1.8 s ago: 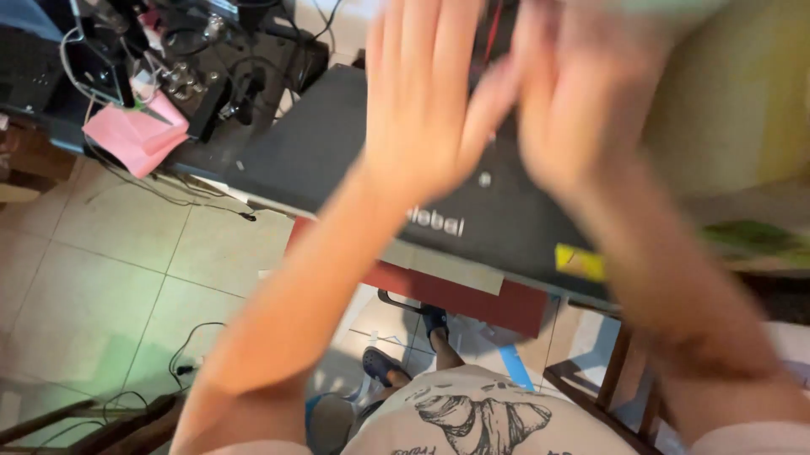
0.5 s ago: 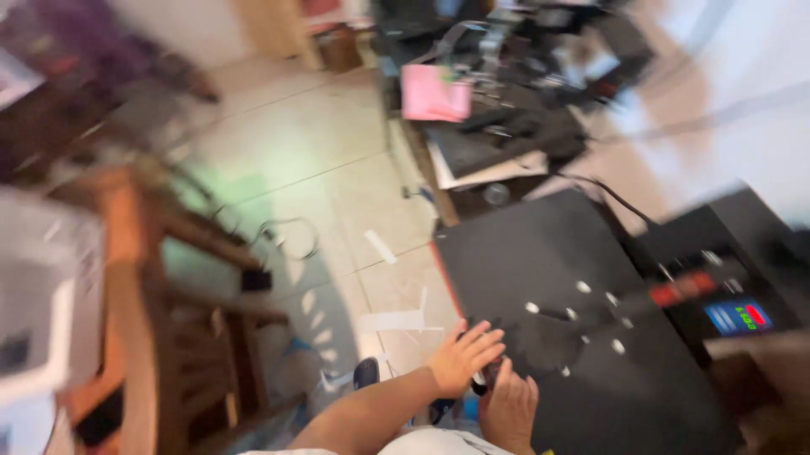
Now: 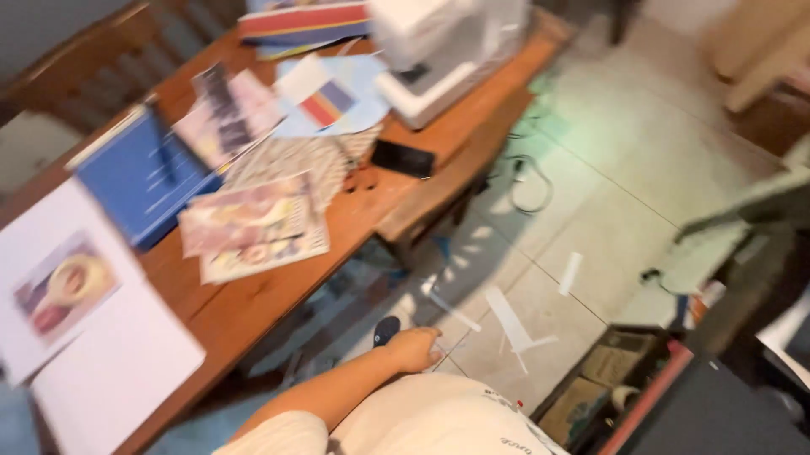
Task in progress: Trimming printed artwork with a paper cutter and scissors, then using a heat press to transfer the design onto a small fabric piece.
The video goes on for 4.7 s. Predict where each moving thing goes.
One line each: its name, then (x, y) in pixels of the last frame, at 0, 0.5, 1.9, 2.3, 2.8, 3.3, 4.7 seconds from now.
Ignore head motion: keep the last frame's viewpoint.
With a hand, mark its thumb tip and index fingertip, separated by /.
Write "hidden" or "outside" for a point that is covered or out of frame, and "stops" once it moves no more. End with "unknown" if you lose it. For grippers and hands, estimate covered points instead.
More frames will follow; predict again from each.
narrow printed artwork strip with blue backing: (244, 217) (244, 217) (262, 243) (266, 242) (295, 280) (296, 296) (295, 290)
large printed sheet with cartoon child in egg: (268, 250) (268, 250) (268, 250) (268, 250) (274, 236) (251, 228) (241, 220)
left hand: (442, 356)/(439, 337) (217, 275)/(212, 264) (212, 268)/(185, 257) (216, 268)/(198, 260) (184, 248)/(215, 239) (217, 259)/(206, 237) (210, 251)/(184, 218)

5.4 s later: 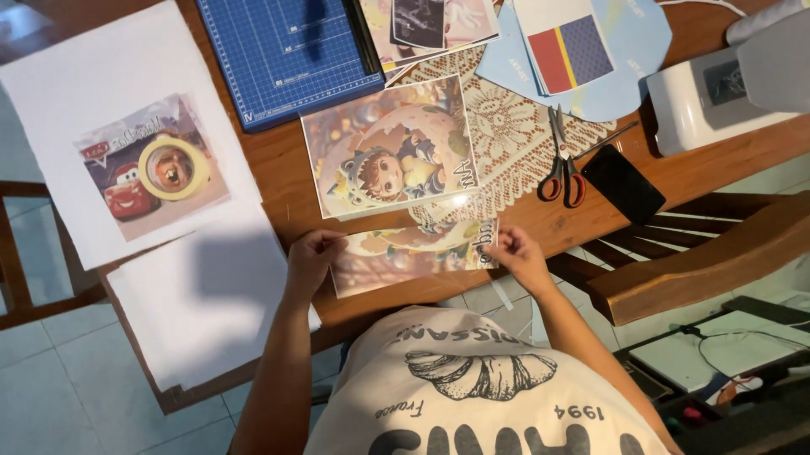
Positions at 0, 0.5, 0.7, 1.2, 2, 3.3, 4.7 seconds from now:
narrow printed artwork strip with blue backing: (415, 257) (411, 248) (410, 244) (413, 239) (408, 233) stops
left hand: (348, 243)/(346, 234) (348, 237)/(346, 228) (349, 236)/(346, 228) (336, 226)/(336, 233) (338, 216)/(327, 226) stops
right hand: (482, 251)/(488, 232) (475, 220)/(478, 208) (470, 218)/(473, 199) (481, 201)/(481, 209) (466, 187)/(476, 196) stops

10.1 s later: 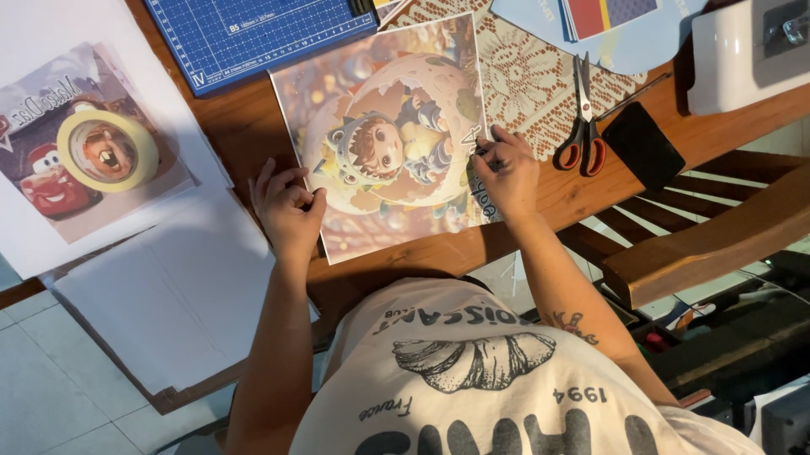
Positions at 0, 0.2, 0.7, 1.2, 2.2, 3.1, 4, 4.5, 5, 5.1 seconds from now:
narrow printed artwork strip with blue backing: (404, 211) (403, 211) (404, 211) (404, 211) (405, 212) (405, 212) (407, 211) (404, 220) (402, 262) (399, 269)
left hand: (323, 190)/(311, 204) (323, 191)/(311, 204) (323, 191)/(311, 205) (323, 191)/(312, 204) (316, 192)/(308, 207) (316, 191)/(308, 203) (438, 159)/(446, 145) (434, 158)/(445, 145) (435, 149)/(438, 138) (438, 152)/(439, 136)
right hand: (474, 159)/(486, 166) (474, 159)/(485, 167) (474, 160)/(486, 166) (474, 160)/(486, 167) (476, 163)/(485, 169) (475, 168)/(485, 167) (470, 179)/(479, 178) (436, 256)/(444, 252) (408, 345)/(418, 334) (412, 358)/(417, 348)

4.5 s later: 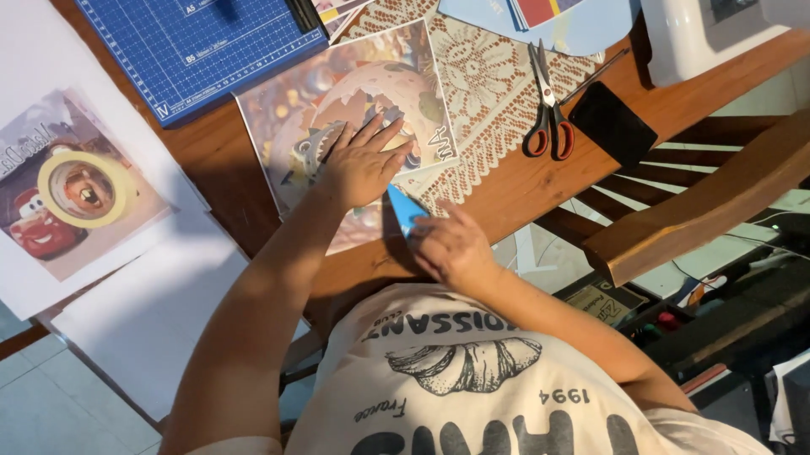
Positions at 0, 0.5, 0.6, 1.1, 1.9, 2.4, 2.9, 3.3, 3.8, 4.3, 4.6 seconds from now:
narrow printed artwork strip with blue backing: (373, 222) (369, 263) (365, 270) (382, 297) (420, 251) (395, 240) (388, 236) (383, 231) (385, 224) stops
left hand: (401, 159)/(412, 146) (396, 150)/(402, 139) (400, 152)/(403, 137) (398, 163)/(406, 148) (360, 259)/(366, 239) (321, 234)/(318, 225) (310, 223)/(312, 224) (305, 222)/(304, 225) (309, 227)/(303, 244) (304, 217)/(302, 237) (305, 213)/(300, 230)
right hand: (408, 254)/(418, 249) (380, 343)/(393, 332) (384, 355)/(393, 346) (413, 384)/(418, 385) (487, 193)/(491, 194) (473, 177)/(471, 182) (463, 172)/(460, 177) (460, 171)/(460, 173) (463, 170)/(462, 172) (458, 169)/(460, 171) (459, 164)/(461, 165)

